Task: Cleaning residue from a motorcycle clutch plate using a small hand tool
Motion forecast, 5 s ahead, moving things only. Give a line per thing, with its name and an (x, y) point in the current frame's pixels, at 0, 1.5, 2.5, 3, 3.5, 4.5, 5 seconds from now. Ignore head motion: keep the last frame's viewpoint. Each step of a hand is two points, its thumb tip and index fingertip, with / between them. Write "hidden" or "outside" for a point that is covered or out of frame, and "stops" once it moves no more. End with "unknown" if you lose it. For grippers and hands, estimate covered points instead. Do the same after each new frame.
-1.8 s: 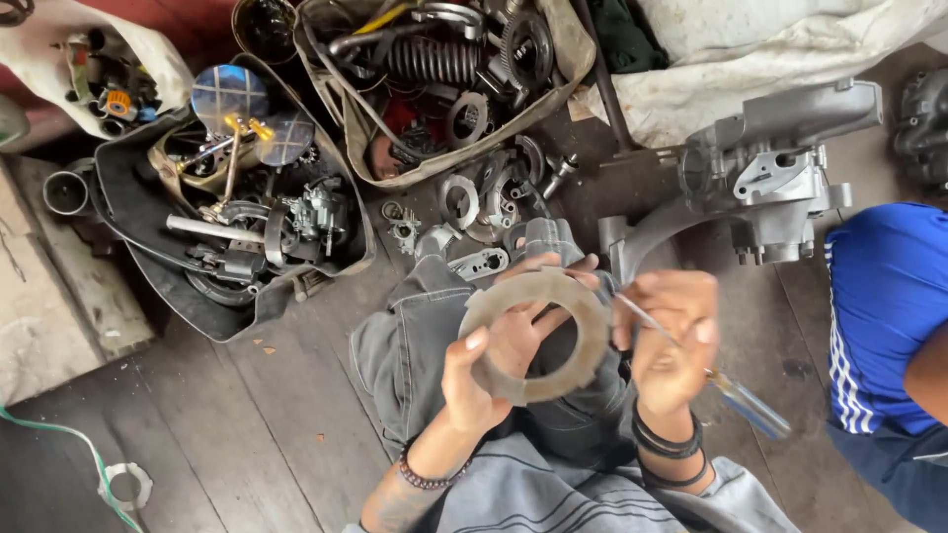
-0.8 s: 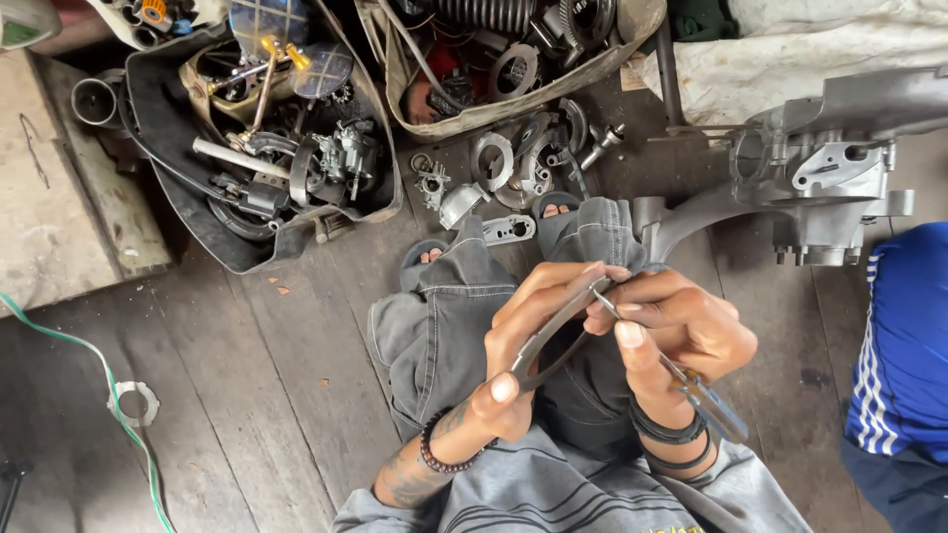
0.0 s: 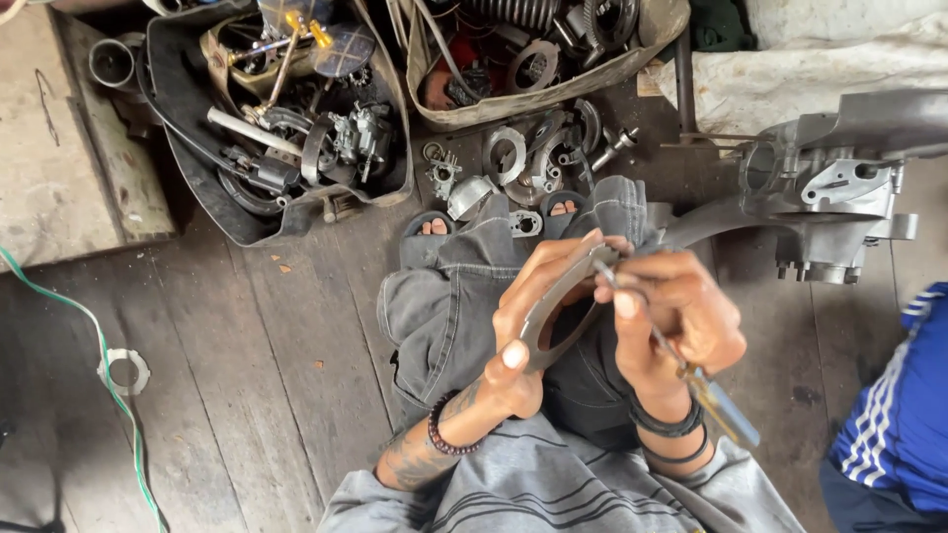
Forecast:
brown ring-shaped clutch plate: (564, 309) (553, 314) (551, 318) stops
blue-handled screwdriver: (683, 364) (684, 361) (679, 371) (663, 381) (678, 370) (670, 382) (669, 382)
left hand: (536, 342)/(604, 243) (514, 346)/(587, 244) (517, 351)/(587, 250) (515, 352)/(582, 251) (512, 362)/(587, 259) stops
right hand: (613, 288)/(632, 301) (615, 280)/(624, 291) (620, 286)/(624, 295) (603, 298)/(610, 308) (622, 284)/(625, 293) (626, 303)/(629, 311) (624, 300)/(629, 308)

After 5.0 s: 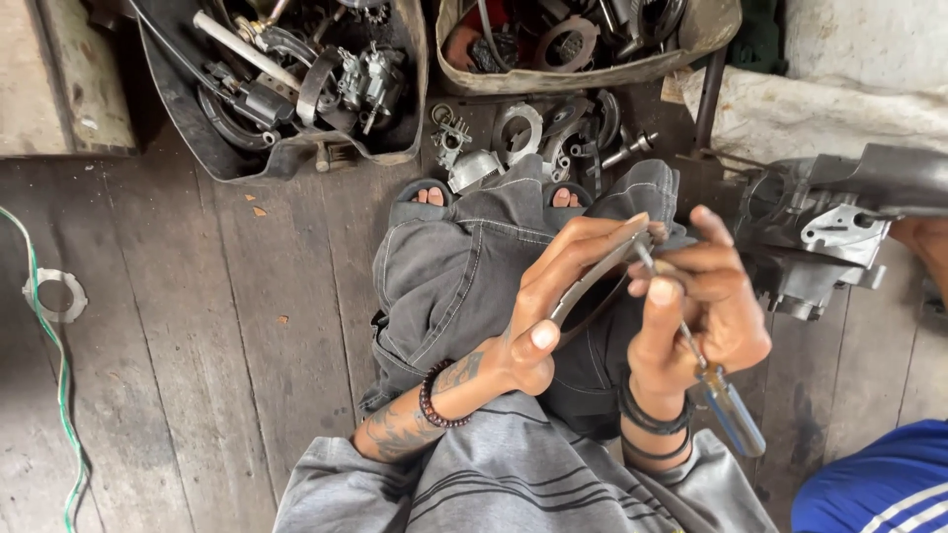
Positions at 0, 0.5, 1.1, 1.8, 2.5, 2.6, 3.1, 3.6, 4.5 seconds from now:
blue-handled screwdriver: (701, 360) (698, 368) (698, 360) (700, 360) (696, 364) (699, 364) (686, 350) (690, 356) (681, 369)
right hand: (666, 273)/(664, 285) (659, 282)/(655, 291) (662, 270)/(658, 284) (662, 269)/(659, 283) (657, 273)/(653, 287) (656, 275)/(655, 290) (636, 259)/(641, 280) (642, 264)/(640, 283) (641, 275)/(641, 297)

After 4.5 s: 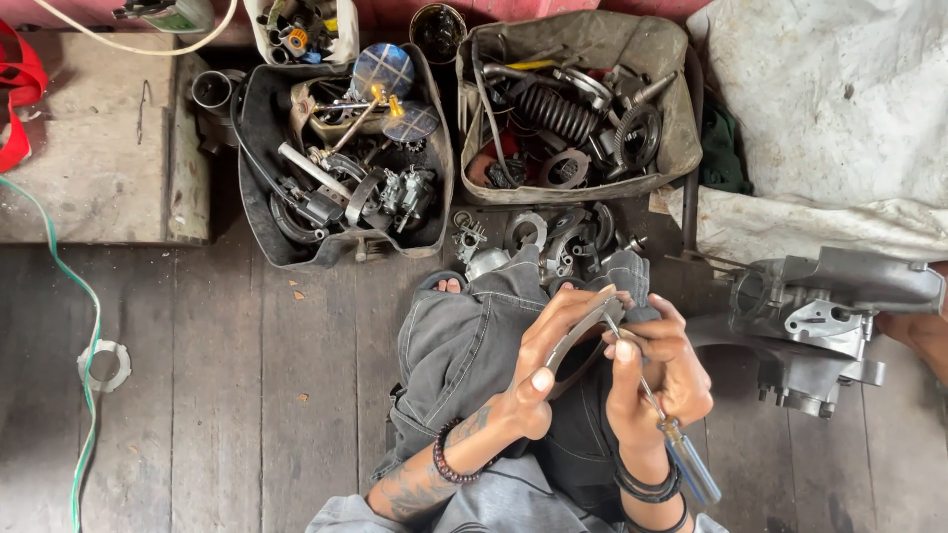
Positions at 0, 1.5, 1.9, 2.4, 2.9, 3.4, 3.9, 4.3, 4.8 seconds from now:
left hand: (554, 372)/(614, 299) (545, 370)/(612, 291) (543, 372)/(614, 292) (551, 379)/(614, 300) (552, 379)/(613, 304) (536, 379)/(609, 301) stops
right hand: (623, 335)/(625, 354) (613, 330)/(611, 333) (614, 335)/(609, 339) (624, 333)/(625, 346) (616, 348)/(616, 360) (626, 329)/(615, 337) (616, 341)/(606, 348) (621, 336)/(611, 341) (626, 328)/(616, 333)

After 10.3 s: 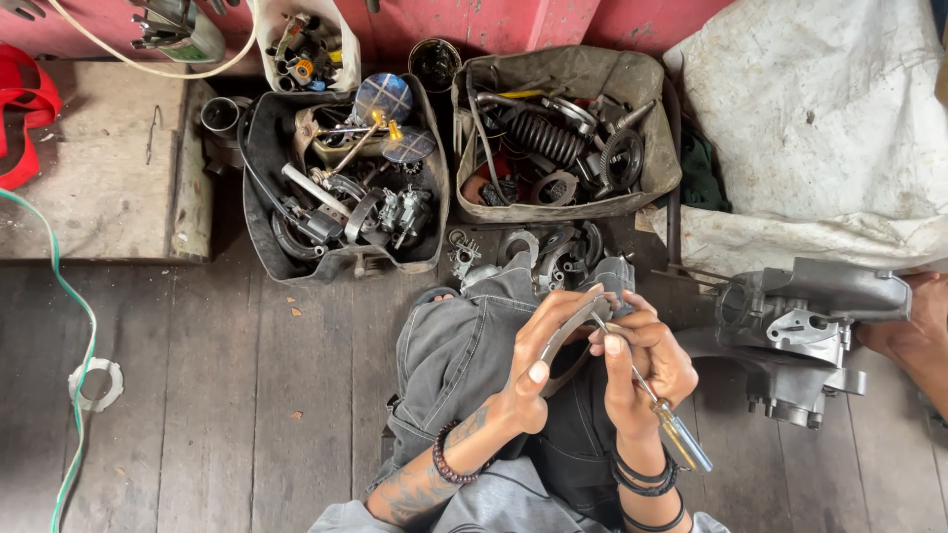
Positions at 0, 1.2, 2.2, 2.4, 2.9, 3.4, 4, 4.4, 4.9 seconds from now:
blue-handled screwdriver: (656, 400) (661, 394) (666, 389) (659, 400) (650, 393) (660, 389) (671, 381) stops
right hand: (610, 330)/(600, 341) (616, 326)/(623, 341) (621, 314)/(611, 325) (615, 326)/(605, 338) (617, 320)/(609, 321) (617, 322)/(605, 331) (624, 320)/(614, 333) stops

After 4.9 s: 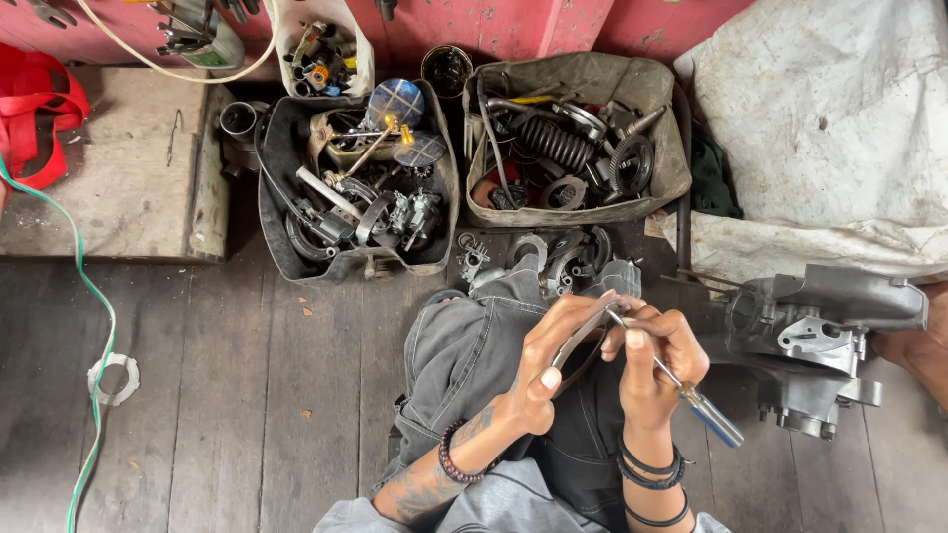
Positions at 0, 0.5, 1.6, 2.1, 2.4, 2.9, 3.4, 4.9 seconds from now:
brown ring-shaped clutch plate: (587, 346) (584, 347) (583, 347) (587, 346) (585, 346) (584, 346) (582, 346) (543, 316)
blue-handled screwdriver: (680, 385) (681, 388) (675, 391) (678, 386) (674, 387) (676, 388) (675, 387) (643, 359)
left hand: (553, 369)/(614, 292) (553, 368)/(617, 292) (552, 367)/(612, 295) (553, 371)/(615, 294) (553, 368)/(614, 292) (555, 370)/(615, 292) (549, 370)/(610, 294) (490, 318)/(560, 245)
right hand: (634, 324)/(619, 337) (630, 326)/(618, 339) (619, 332)/(613, 343) (631, 323)/(620, 334) (626, 325)/(617, 336) (626, 327)/(617, 335) (624, 324)/(617, 337) (643, 358)/(610, 287)

